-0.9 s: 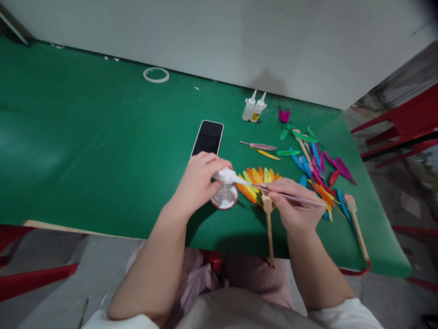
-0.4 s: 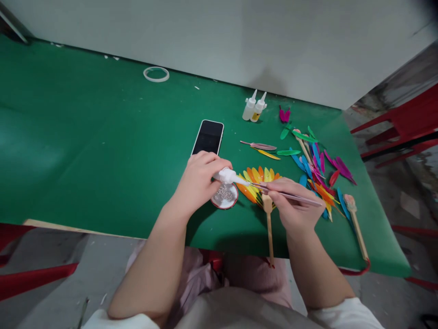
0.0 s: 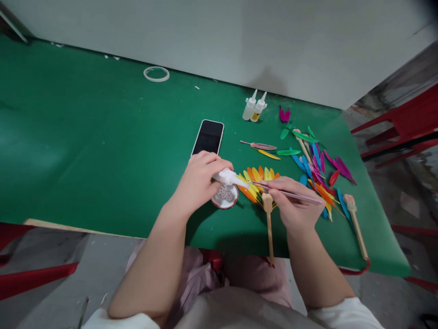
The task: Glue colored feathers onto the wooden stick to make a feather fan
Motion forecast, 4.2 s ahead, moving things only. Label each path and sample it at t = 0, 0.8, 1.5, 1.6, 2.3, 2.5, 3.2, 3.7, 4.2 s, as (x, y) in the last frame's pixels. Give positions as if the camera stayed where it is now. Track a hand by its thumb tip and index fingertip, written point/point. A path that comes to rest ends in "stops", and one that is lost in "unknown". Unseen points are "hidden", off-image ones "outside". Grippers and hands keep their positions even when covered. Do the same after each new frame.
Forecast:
white glue bottle: (225, 176) (224, 175) (223, 173) (220, 169) (200, 155) stops
pink tweezers: (287, 194) (287, 195) (288, 191) (293, 188) (277, 182) (273, 183) (271, 184) stops
left hand: (218, 176)/(231, 172) (217, 175)/(230, 171) (218, 172)/(227, 169) (216, 169)/(224, 165) (209, 155)/(204, 152) stops
right hand: (267, 191)/(269, 185) (267, 193)/(267, 187) (272, 189)/(272, 184) (276, 185)/(276, 182) (266, 181)/(263, 181) (262, 182)/(259, 183) (260, 184)/(256, 184) stops

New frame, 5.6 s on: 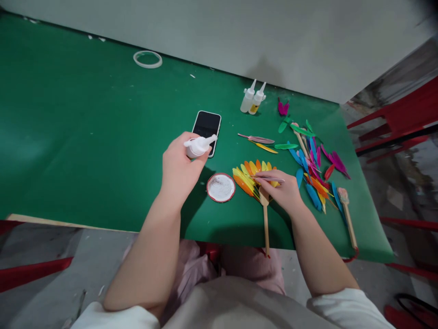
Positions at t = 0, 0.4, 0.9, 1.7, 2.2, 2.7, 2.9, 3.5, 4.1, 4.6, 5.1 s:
white glue bottle: (197, 148) (197, 148) (198, 148) (200, 148) (200, 148) (203, 150) (206, 151) (210, 153) stops
left hand: (207, 150)/(202, 145) (207, 150)/(202, 146) (207, 151)/(202, 145) (208, 152)/(205, 146) (209, 152)/(206, 147) (215, 153)/(210, 149) (217, 155)/(213, 150) (222, 156)/(217, 153) stops

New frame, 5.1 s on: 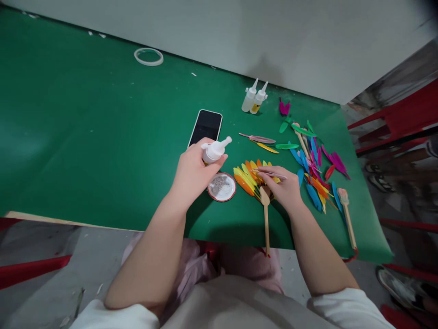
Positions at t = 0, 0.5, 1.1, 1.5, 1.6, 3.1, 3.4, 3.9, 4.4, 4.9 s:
right hand: (260, 173)/(258, 172) (260, 172)/(257, 171) (261, 171)/(258, 172) (262, 170)/(259, 170) (262, 170)/(259, 171) (263, 168)/(264, 166) (262, 169)/(262, 168) (261, 169)/(260, 170) (261, 172)/(258, 173) (260, 173)/(258, 174)

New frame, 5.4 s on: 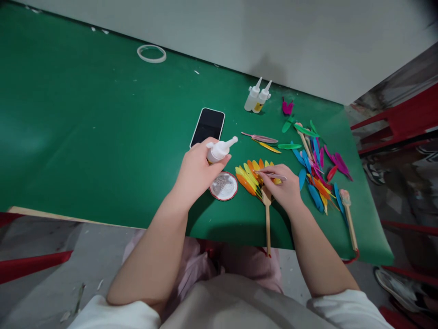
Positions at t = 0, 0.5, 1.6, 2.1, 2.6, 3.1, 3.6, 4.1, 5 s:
right hand: (261, 174)/(259, 174) (262, 174)/(262, 166) (262, 176)/(269, 155) (262, 176)/(271, 154) (262, 176)/(268, 155) (263, 175)/(258, 171) (263, 174)/(260, 172) stops

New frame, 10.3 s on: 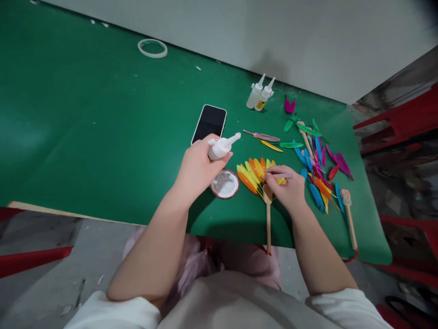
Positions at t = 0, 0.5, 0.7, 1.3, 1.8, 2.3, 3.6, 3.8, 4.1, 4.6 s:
white glue bottle: (220, 149) (220, 149) (220, 149) (220, 149) (220, 149) (220, 149) (225, 154) (234, 161) (231, 157) (187, 140)
pink tweezers: (279, 175) (279, 176) (279, 176) (279, 176) (280, 177) (282, 176) (285, 174) (286, 176) (285, 179) (289, 180)
left hand: (229, 155)/(223, 149) (228, 154)/(223, 149) (229, 155)/(223, 150) (229, 155)/(223, 149) (229, 154)/(223, 149) (229, 155)/(223, 150) (238, 161)/(233, 157) (248, 168)/(242, 164) (247, 165)/(240, 161) (200, 147)/(192, 136)
right hand: (269, 173)/(265, 174) (269, 174)/(266, 174) (269, 174)/(266, 174) (269, 174)/(265, 174) (270, 175)/(266, 174) (271, 175)/(267, 174) (280, 175)/(278, 172) (281, 178)/(279, 173) (273, 180)/(273, 177) (278, 182)/(283, 176)

